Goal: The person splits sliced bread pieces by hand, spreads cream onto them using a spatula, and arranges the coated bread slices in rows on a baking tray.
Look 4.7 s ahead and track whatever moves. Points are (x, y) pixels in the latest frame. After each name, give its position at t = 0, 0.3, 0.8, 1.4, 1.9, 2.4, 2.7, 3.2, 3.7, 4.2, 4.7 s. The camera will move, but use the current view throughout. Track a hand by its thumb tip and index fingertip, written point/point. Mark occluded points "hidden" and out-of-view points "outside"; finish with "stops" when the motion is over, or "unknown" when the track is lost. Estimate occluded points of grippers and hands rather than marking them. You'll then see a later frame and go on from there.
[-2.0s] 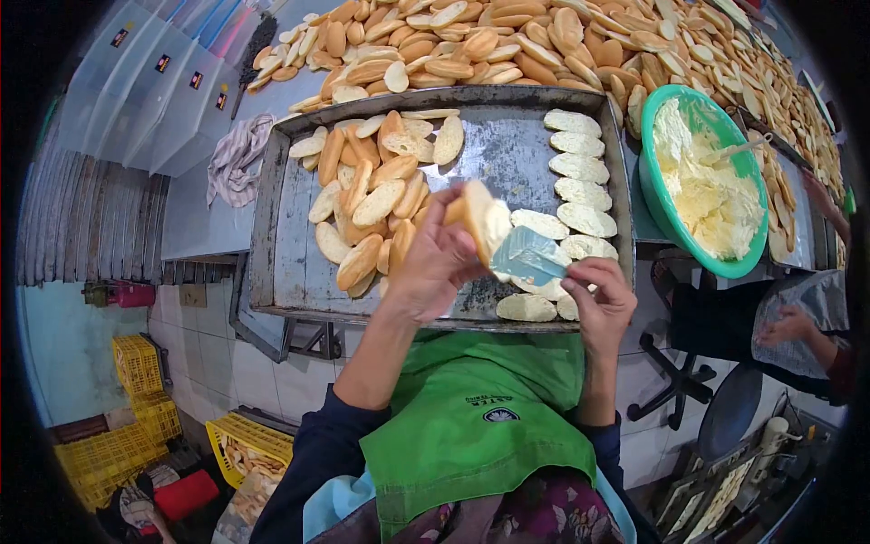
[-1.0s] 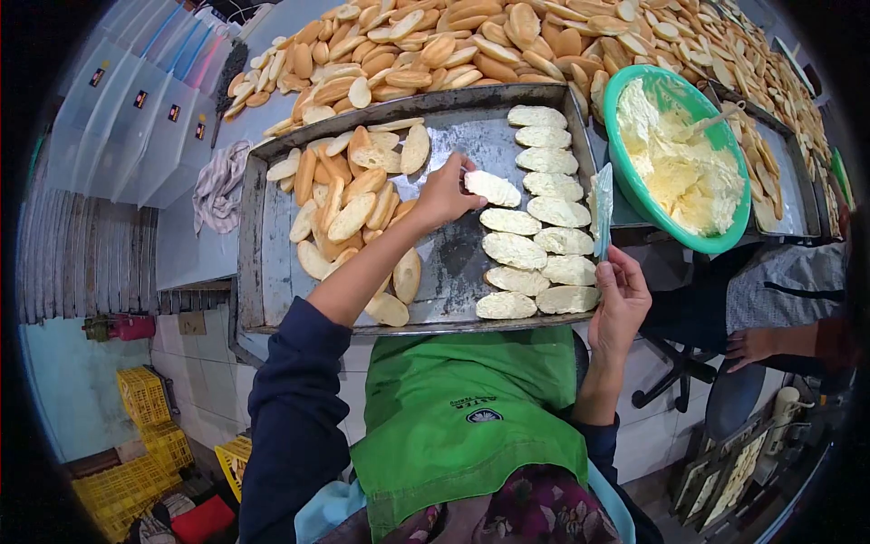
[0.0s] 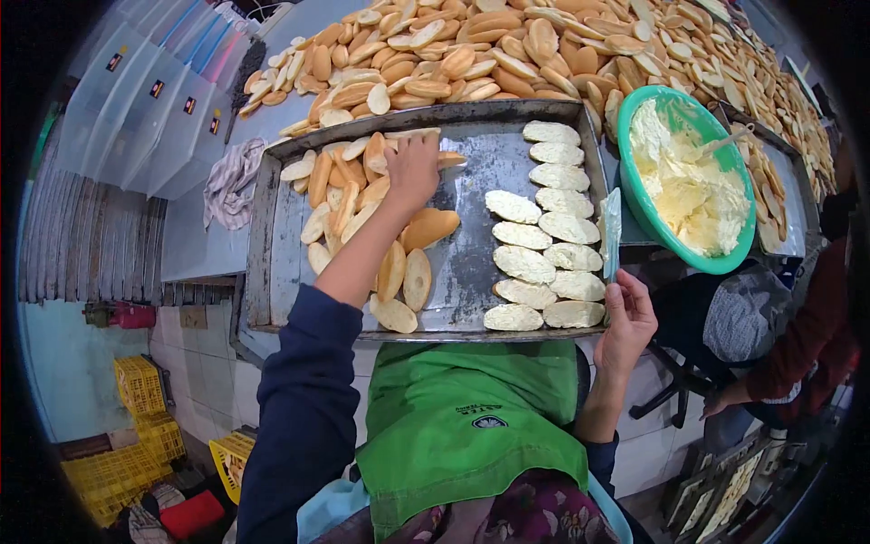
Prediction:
light blue spatula: (612, 237) (556, 234) (494, 246) (498, 260) (498, 251) (603, 224) (619, 235) (619, 233) (631, 230) (697, 198) (706, 214)
oval bread slice: (443, 159) (438, 197) (457, 247) (434, 235) (474, 286) (487, 184) (495, 166) (510, 183) stops
oval bread slice: (356, 223) (356, 223) (356, 223) (356, 223) (356, 223) (356, 223) (356, 223) (356, 223) (365, 217) (340, 218) (412, 244)
left hand: (440, 164)/(431, 147) (423, 199)/(422, 177) (442, 248)/(449, 213) (409, 243)/(418, 196) (455, 282)/(468, 236) (486, 174)/(477, 168) (491, 174)/(486, 157) (482, 190)/(499, 165) (395, 210)/(379, 192) (344, 212)/(338, 211) (385, 251)/(402, 218)
right hand: (607, 287)/(616, 275) (582, 288)/(578, 277) (532, 292)/(530, 281) (540, 296)/(541, 279) (536, 283)/(540, 267) (605, 279)/(613, 262) (622, 287)/(630, 272) (621, 287)/(630, 272) (645, 283)/(650, 268) (717, 212)/(717, 210) (734, 223)/(730, 227)

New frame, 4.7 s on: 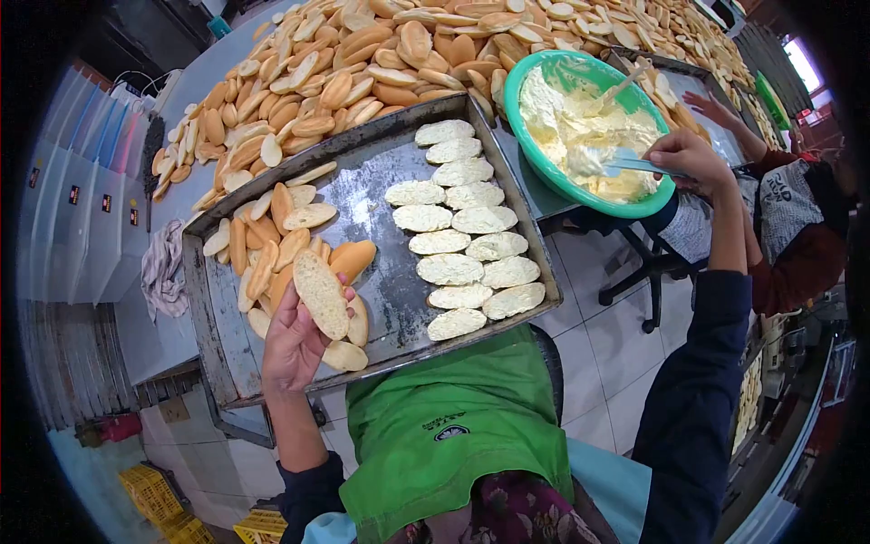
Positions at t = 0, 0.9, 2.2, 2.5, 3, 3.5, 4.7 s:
light blue spatula: (618, 162) (426, 260) (536, 210) (538, 208) (540, 208) (495, 217) (394, 279)
oval bread slice: (321, 294) (330, 278) (382, 170) (388, 175) (404, 173) stops
oval bread slice: (310, 216) (310, 216) hidden hidden hidden (296, 194) (361, 282)
left hand: (303, 305)/(313, 266) (333, 289)/(321, 240) (373, 169)/(381, 152) (359, 194)/(381, 155) (350, 181)/(365, 159) (309, 206)/(307, 195) (338, 296)/(342, 247)
right hand: (650, 161)/(647, 167) (479, 292)/(474, 273) (551, 262)/(557, 244) (553, 260)/(559, 242) (553, 261)/(559, 244) (521, 267)/(521, 252) (447, 286)/(444, 274)

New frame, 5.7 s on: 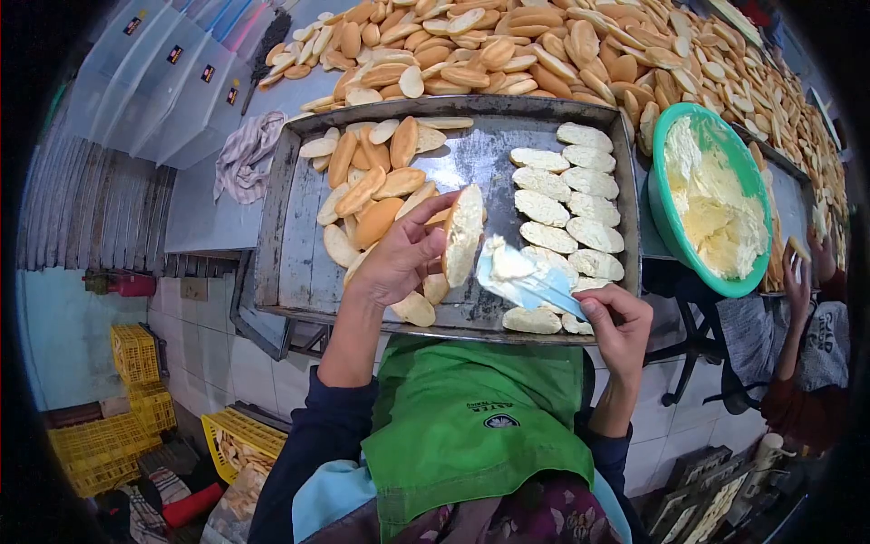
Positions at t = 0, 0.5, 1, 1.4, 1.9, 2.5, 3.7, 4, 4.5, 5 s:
light blue spatula: (523, 277) (534, 262) (615, 263) (623, 248) (704, 248) hidden hidden hidden hidden (709, 281)
oval bread slice: (464, 235) (474, 217) (523, 128) (542, 139) stops
left hand: (449, 237)/(462, 197) (471, 208)/(474, 185) (521, 132)/(502, 113) (519, 136)/(512, 124) (495, 206)/(510, 186) (448, 256)/(440, 238) (404, 252)/(386, 223) (403, 257)/(387, 230) stops
right hand: (584, 301)/(580, 297) (585, 292)/(580, 288) (634, 306)/(629, 298) (640, 301)/(635, 292) (696, 308)/(701, 298) (722, 285)/(728, 278) (627, 280)/(584, 393) (588, 273)/(529, 374) (578, 278)/(511, 351) (509, 288)/(432, 345)

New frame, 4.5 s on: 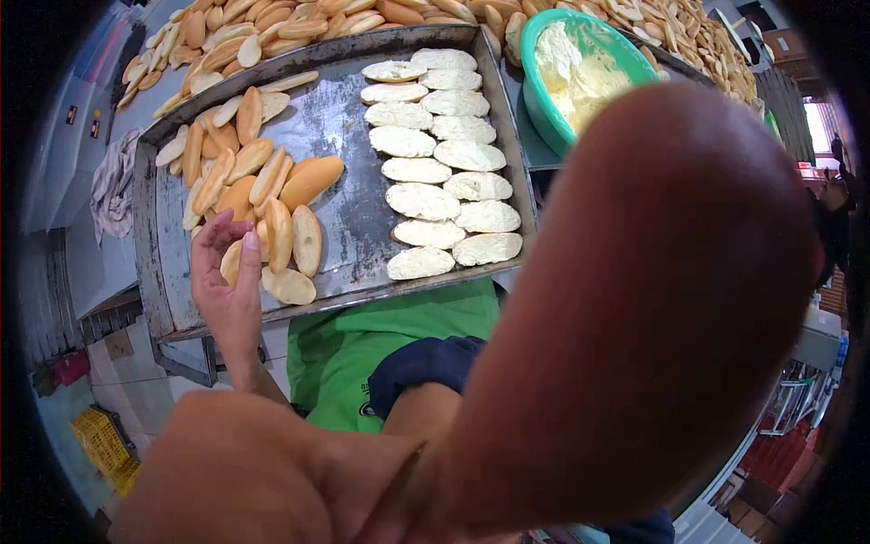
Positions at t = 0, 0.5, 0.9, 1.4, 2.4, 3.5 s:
left hand: (250, 237)/(230, 214) (248, 238)/(230, 215) (249, 239)/(230, 216) (251, 239)/(234, 215) (255, 239)/(237, 218) (214, 245)/(203, 233)
right hand: (400, 187)/(289, 319) (310, 230)/(208, 335) (276, 262)/(184, 350) (244, 300)/(162, 370) (225, 350)/(147, 388) (524, 184)/(471, 303)

